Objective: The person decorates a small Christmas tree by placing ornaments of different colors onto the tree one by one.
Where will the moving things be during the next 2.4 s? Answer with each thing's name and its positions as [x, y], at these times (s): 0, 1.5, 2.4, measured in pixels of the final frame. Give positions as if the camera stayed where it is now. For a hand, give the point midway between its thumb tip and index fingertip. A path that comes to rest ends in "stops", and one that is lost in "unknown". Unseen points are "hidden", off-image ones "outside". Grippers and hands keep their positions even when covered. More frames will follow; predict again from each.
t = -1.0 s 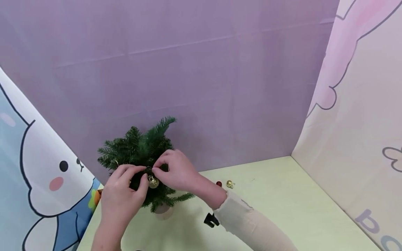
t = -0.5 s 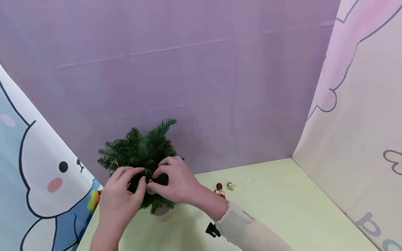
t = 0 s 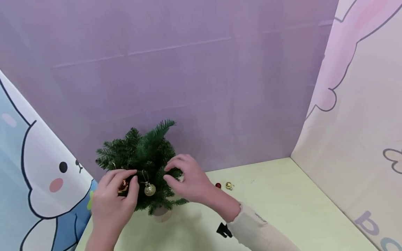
left hand: [134, 174] [113, 165] [111, 163]
right hand: [162, 175] [220, 178] [219, 189]

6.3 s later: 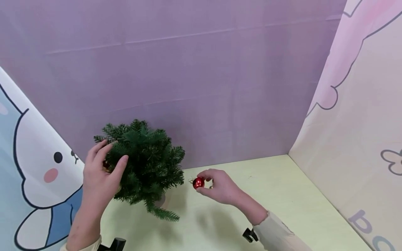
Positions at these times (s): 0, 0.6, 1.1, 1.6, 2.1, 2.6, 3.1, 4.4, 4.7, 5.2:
large shiny red ball ornament: [199, 183] [188, 177] [179, 170] [173, 167] [166, 166] [163, 164] [162, 163] [155, 174] [160, 166] [158, 163]
left hand: [117, 150] [117, 151] [117, 152] [116, 149] [114, 151] [133, 160] [149, 158] [149, 159] [149, 157] [146, 152]
right hand: [195, 186] [184, 181] [175, 174] [169, 170] [163, 168] [159, 166] [159, 165] [149, 164] [152, 157] [151, 153]

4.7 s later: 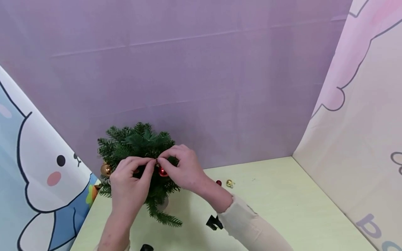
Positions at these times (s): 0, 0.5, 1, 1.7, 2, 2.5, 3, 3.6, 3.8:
left hand: [152, 161] [149, 156] [148, 158] [145, 151] [148, 154] [149, 156] [150, 160] [144, 161] [142, 164]
right hand: [156, 161] [155, 156] [154, 157] [152, 151] [155, 152] [156, 154] [156, 159] [162, 159] [171, 162]

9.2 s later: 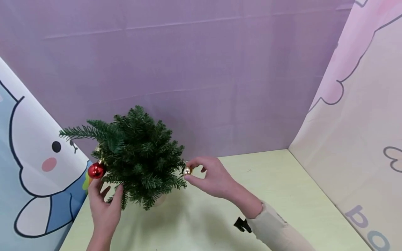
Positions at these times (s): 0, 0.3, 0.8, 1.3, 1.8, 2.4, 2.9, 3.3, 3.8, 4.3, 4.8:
shiny gold ball ornament: [187, 171] [179, 171] [173, 172] [165, 174] [161, 176] [163, 179] [150, 211] [162, 210] [161, 207] [165, 199] [163, 196]
left hand: [108, 178] [105, 187] [127, 193] [141, 189] [147, 186] [148, 191] [152, 192] [155, 194] [157, 195] [158, 191] [152, 186]
right hand: [184, 174] [176, 173] [169, 174] [162, 175] [158, 177] [159, 180] [159, 195] [159, 198] [159, 199] [164, 187] [160, 181]

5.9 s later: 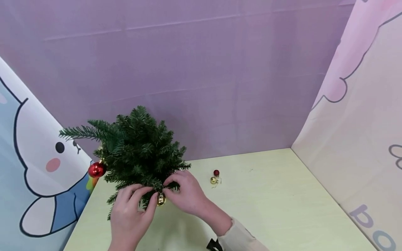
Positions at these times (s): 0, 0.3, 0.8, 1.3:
left hand: [152, 193] [151, 193] [142, 189] [141, 182]
right hand: [161, 188] [163, 192] [188, 184] [211, 175]

